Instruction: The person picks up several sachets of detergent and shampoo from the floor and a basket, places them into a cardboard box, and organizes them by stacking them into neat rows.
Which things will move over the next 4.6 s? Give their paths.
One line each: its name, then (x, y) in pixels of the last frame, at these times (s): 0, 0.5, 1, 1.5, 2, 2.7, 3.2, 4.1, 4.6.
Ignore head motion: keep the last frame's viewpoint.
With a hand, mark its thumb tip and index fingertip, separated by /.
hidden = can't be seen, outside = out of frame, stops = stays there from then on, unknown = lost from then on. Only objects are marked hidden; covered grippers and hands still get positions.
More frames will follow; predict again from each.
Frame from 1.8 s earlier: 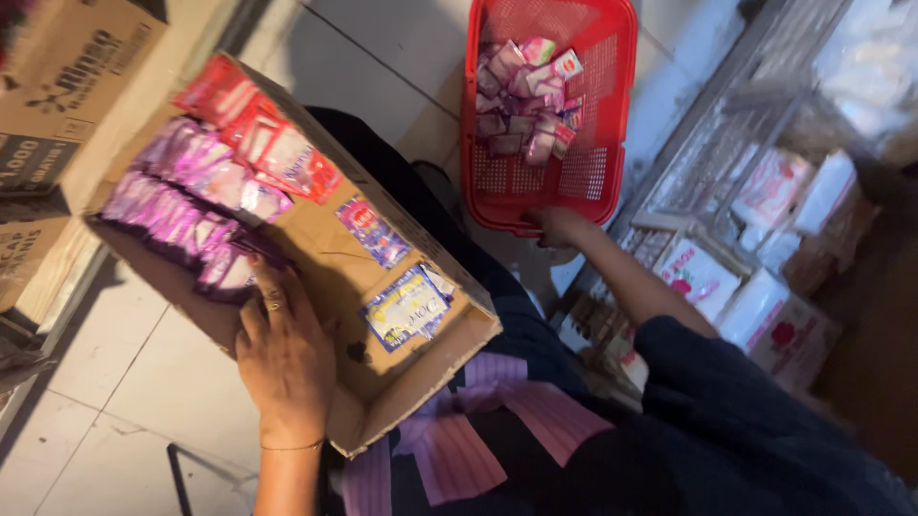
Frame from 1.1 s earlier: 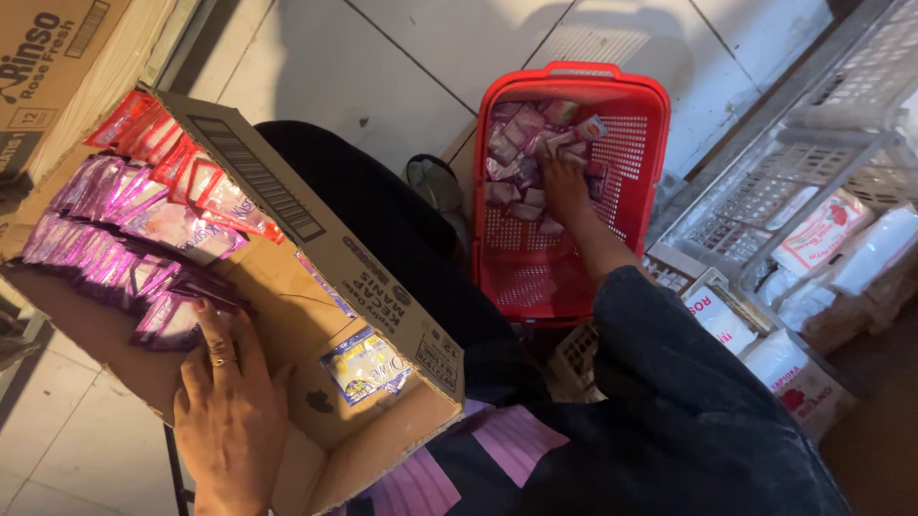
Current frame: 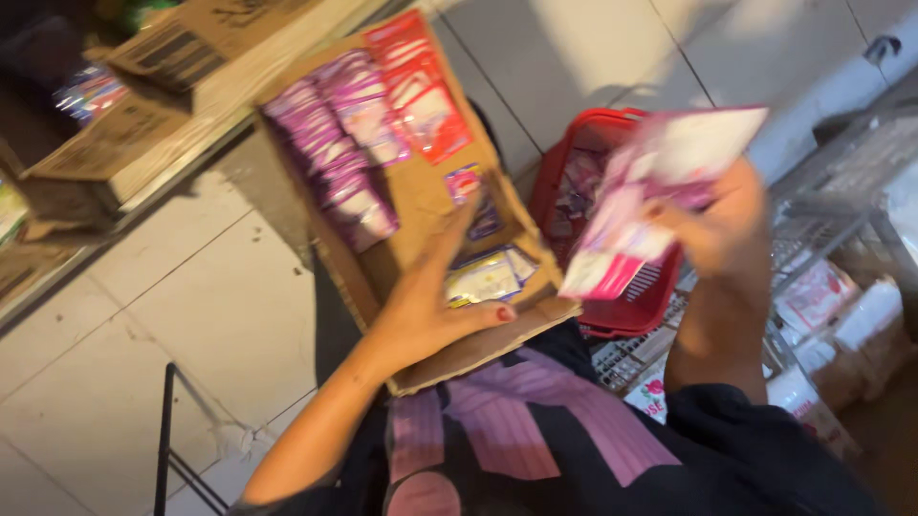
open cardboard box: (413, 208) (385, 218) stops
bunch of purple Kispray sachets: (653, 193) (438, 237) (462, 253) (424, 241) (411, 255) (426, 249) (429, 249) (453, 225) (425, 246)
left hand: (499, 316)/(468, 209) (401, 239)/(428, 225) (480, 298)/(431, 218) (391, 243)/(427, 216) (355, 238)/(408, 200) (398, 248)/(393, 201) (410, 255)/(404, 209) (378, 237)/(409, 214) (419, 240)/(436, 218)
right hand: (636, 212)/(643, 170) (474, 254)/(468, 207) (465, 248)/(460, 213) (484, 217)/(478, 176) (496, 226)/(493, 220) (447, 220)/(441, 209) (437, 230)/(444, 206) (484, 198)/(488, 185) (413, 276)/(423, 175)

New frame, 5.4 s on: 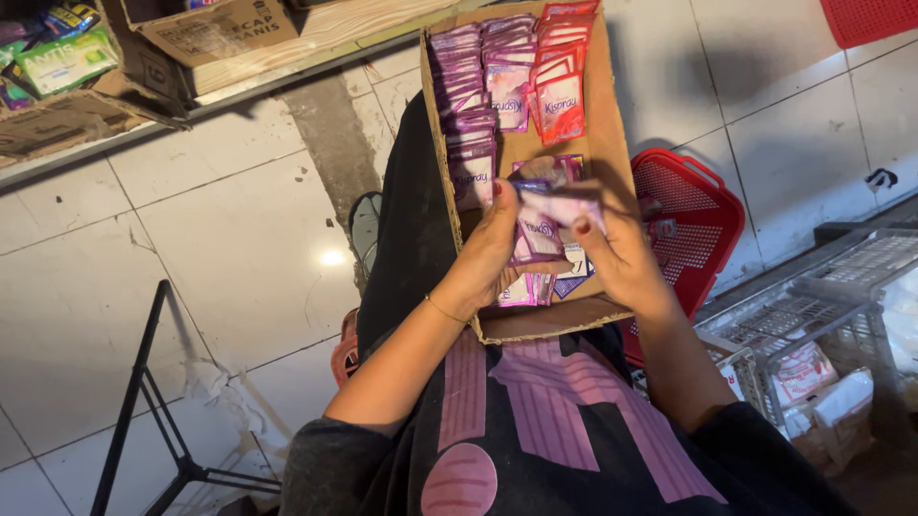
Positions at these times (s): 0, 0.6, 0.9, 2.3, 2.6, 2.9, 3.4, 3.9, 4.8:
bunch of purple Kispray sachets: (545, 218) (548, 204) (520, 204) (513, 115) (521, 108) stops
small stack of pink Kispray sachets: hidden hidden hidden (550, 180) (550, 180) (550, 180) (544, 186) (569, 165) (495, 161)
left hand: (503, 180)/(554, 179) (490, 185)/(523, 153) (520, 193)/(520, 150) (516, 200)/(519, 152) (513, 201)/(511, 148) (511, 197)/(511, 148) (521, 183)/(527, 140) (560, 175)/(546, 146) (441, 129)/(490, 112)
right hand: (579, 221)/(561, 204) (590, 201)/(602, 171) (542, 221)/(562, 190) (512, 107)/(514, 86) (533, 132)/(557, 75) (535, 149)/(545, 109) (572, 191)/(564, 174) (581, 178)/(591, 169) (548, 262)/(545, 236)

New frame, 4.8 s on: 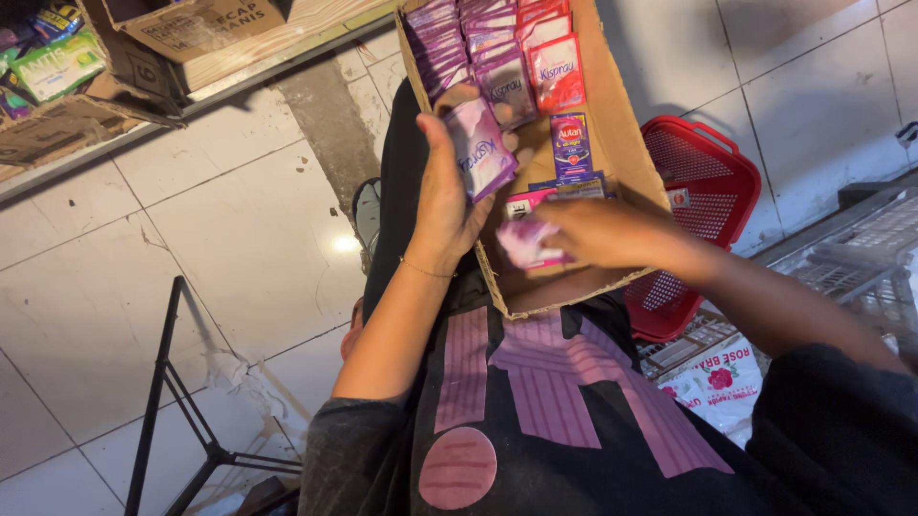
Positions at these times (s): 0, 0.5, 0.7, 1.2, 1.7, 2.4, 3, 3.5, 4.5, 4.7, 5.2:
small stack of pink Kispray sachets: (480, 148) (508, 155) (522, 166) (522, 173) (575, 135) (509, 120) (510, 109) stops
Dove and other shampoo sachets: (577, 192) (577, 192) (577, 192) (577, 192) (577, 192) (577, 192) (577, 192) (570, 224) (588, 233) (584, 216) (509, 182)
left hand: (421, 119)/(471, 97) (515, 144)/(524, 123) (538, 167)/(536, 126) (551, 160)/(527, 122) (572, 228)/(526, 171) (548, 241)/(525, 176) (532, 213)/(526, 191) (532, 212)/(527, 194) (565, 194)/(557, 152) (560, 178)/(565, 154) (479, 143)/(500, 114)
right hand: (548, 246)/(543, 220) (528, 200)/(549, 116) (537, 240)/(523, 109) (541, 247)/(524, 132) (591, 125)/(590, 102) (518, 124)/(525, 60) (577, 209)/(560, 168) (576, 238)/(548, 182) (579, 242)/(583, 195) (574, 184)/(583, 148) (558, 251)/(554, 168)

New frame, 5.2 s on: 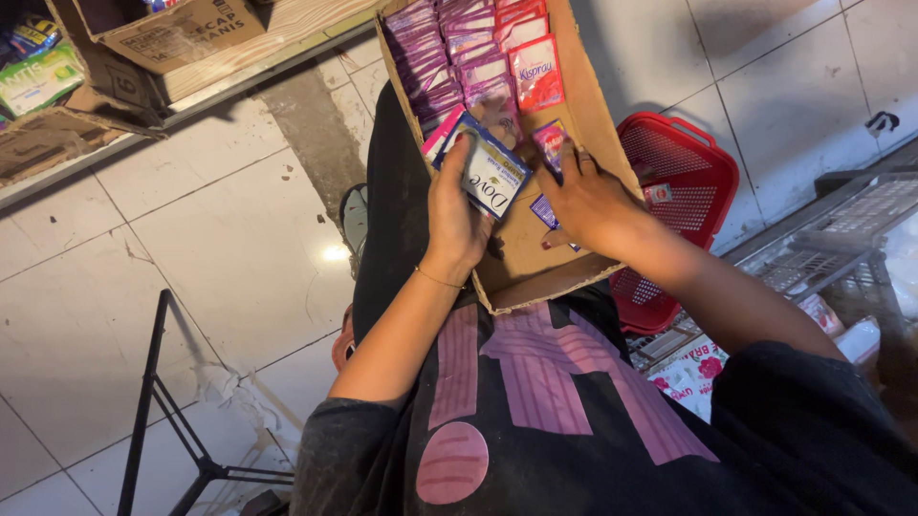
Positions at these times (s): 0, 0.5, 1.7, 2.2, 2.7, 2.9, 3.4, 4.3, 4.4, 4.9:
Dove and other shampoo sachets: (480, 168) (483, 171) (534, 203) (512, 174) (523, 180) (522, 179) (512, 179) (537, 189) (542, 175) (504, 169)
purple Autan sachets: (551, 146) (548, 173) (597, 140) (549, 172) (590, 129) (539, 162) (554, 151) (550, 186) (550, 178) (507, 174)
left hand: (463, 142)/(483, 114) (488, 151)/(495, 132) (538, 195)/(536, 170) (508, 139)/(529, 136) (527, 156)/(532, 145) (516, 148)/(530, 147) (485, 132)/(525, 143) (554, 214)/(532, 143) (543, 204)/(524, 150) (483, 161)/(470, 151)
right hand: (547, 247)/(539, 166) (562, 219)/(540, 180) (576, 150)/(589, 122) (526, 213)/(533, 140) (587, 144)/(605, 121) (533, 207)/(554, 146) (567, 170)/(560, 136) (553, 183)/(545, 164) (554, 166)/(547, 145) (528, 189)/(526, 152)

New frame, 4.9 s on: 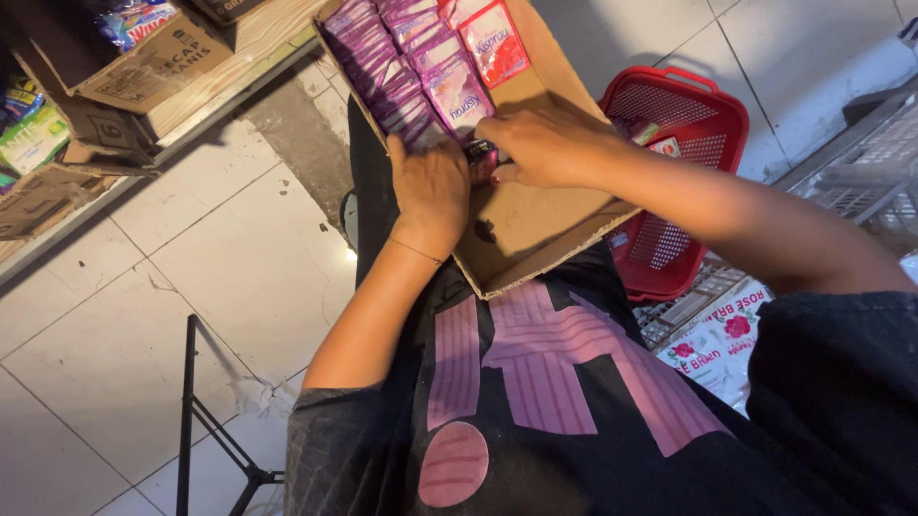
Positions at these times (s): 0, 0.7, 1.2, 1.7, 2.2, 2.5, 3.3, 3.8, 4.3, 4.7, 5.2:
open cardboard box: (476, 132) (494, 125) (530, 95) (538, 102) (521, 104) (521, 111) (477, 145) (478, 138) stops
Dove and other shampoo sachets: (482, 158) (500, 152) (538, 118) (542, 118) (517, 114) (504, 131) (438, 168) stops
handful of purple and white sachets: hidden hidden hidden (648, 154) (629, 135) (707, 160) (496, 224) (500, 205) (503, 230) stops
left hand: (459, 152)/(446, 144) (480, 164)/(474, 143) (552, 162)/(548, 139) (555, 169)/(566, 143) (552, 174)/(562, 143) (558, 175)/(565, 149) (405, 193)/(357, 120) (496, 146)/(478, 145) (500, 200)/(485, 200) (499, 202)/(490, 209) (496, 221)/(491, 223)
right hand: (506, 176)/(501, 139) (743, 86)/(744, 97) (615, 170)/(621, 174) (625, 136)/(632, 175) (626, 125)/(623, 144) (699, 159)/(709, 153) (508, 197)/(507, 171) (503, 174)/(497, 150) (514, 197)/(513, 189) (519, 206)/(523, 193) (516, 213)/(504, 202)

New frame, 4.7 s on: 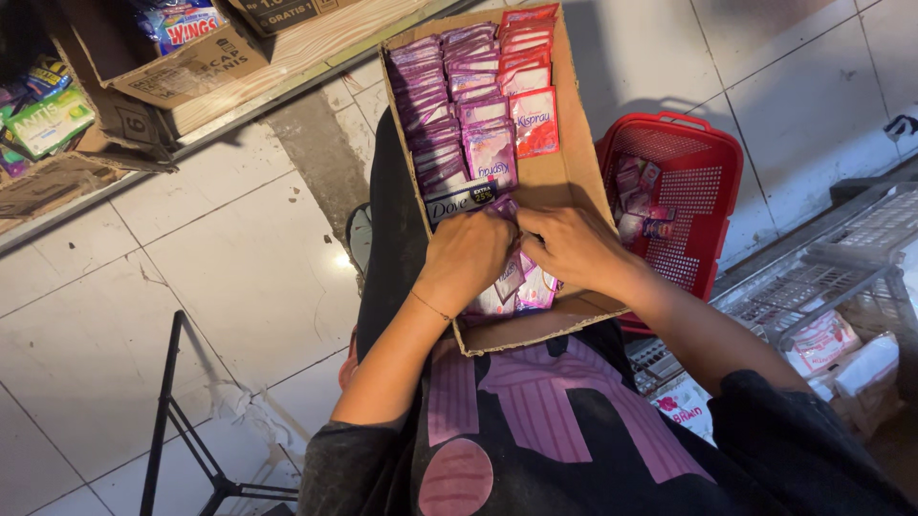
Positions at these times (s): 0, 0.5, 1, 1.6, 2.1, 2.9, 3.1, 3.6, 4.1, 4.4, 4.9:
handful of purple and white sachets: (512, 265) (515, 262) (529, 250) (528, 242) (525, 259) (525, 259) (525, 259) (515, 266) (542, 237) (557, 246) (536, 227)
left hand: (509, 238)/(498, 244) (504, 256)/(497, 257) (512, 208)/(506, 197) (536, 233)/(529, 214) (489, 189)/(476, 175) (490, 193)/(484, 173) (486, 194)/(481, 178) (477, 202)/(487, 156) (556, 249)/(554, 209) (524, 227)/(539, 221) (509, 218)/(524, 207)
right hand: (527, 243)/(533, 232) (522, 249)/(509, 236) (530, 225)/(528, 202) (542, 197)/(544, 196) (568, 123)/(575, 116) (507, 163)/(502, 127) (514, 214)/(520, 166) (507, 259)/(513, 225) (567, 233)/(552, 202) (589, 235)/(576, 199) (561, 206)/(560, 199)

